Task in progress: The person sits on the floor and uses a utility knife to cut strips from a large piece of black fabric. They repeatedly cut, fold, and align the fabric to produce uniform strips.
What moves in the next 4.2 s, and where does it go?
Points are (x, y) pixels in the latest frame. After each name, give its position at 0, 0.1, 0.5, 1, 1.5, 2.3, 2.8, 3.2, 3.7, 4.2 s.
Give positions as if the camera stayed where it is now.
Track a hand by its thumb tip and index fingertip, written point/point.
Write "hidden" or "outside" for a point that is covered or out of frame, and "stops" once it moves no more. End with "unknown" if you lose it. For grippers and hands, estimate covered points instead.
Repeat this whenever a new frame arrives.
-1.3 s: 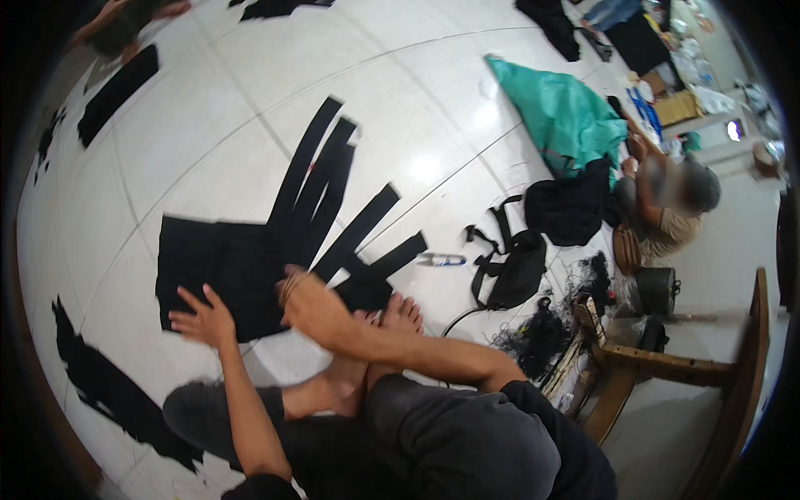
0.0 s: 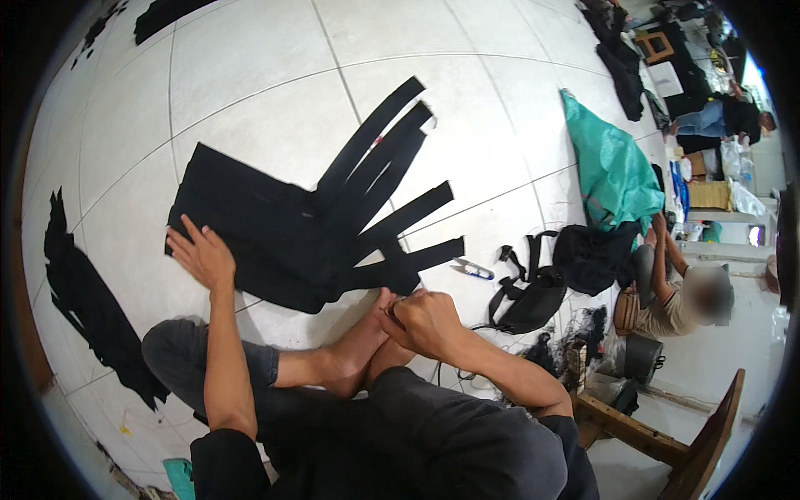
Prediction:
right hand: (382, 313)/(407, 317) (403, 324)/(424, 326) (329, 338)/(333, 327) (357, 311)/(385, 313) (449, 328)/(470, 333) (385, 314)/(409, 314) (493, 341)/(510, 350) (511, 372)/(505, 370) (460, 358)/(458, 356) (462, 345)/(461, 337)

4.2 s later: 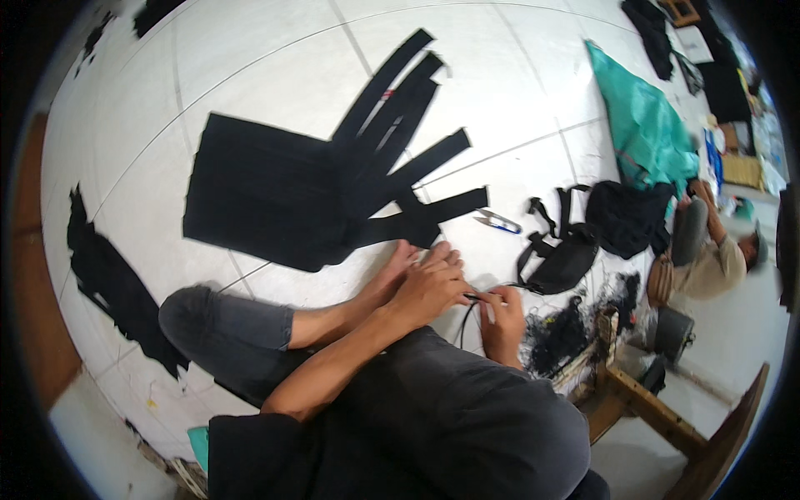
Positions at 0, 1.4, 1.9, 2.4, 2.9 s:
long black fabric strip: (319, 252) (323, 249) (327, 236) (282, 266) (282, 266)
black smartphone: hidden hidden hidden (243, 383) (225, 386)
left hand: (463, 296)/(469, 285) (294, 263)/(234, 233) (287, 263)/(233, 230) (256, 384)/(216, 384) (234, 372)/(200, 384)
right hand: (485, 303)/(483, 294) (412, 238)/(412, 220) (456, 180)/(455, 166) (452, 180)/(444, 156) (433, 212)/(378, 179)

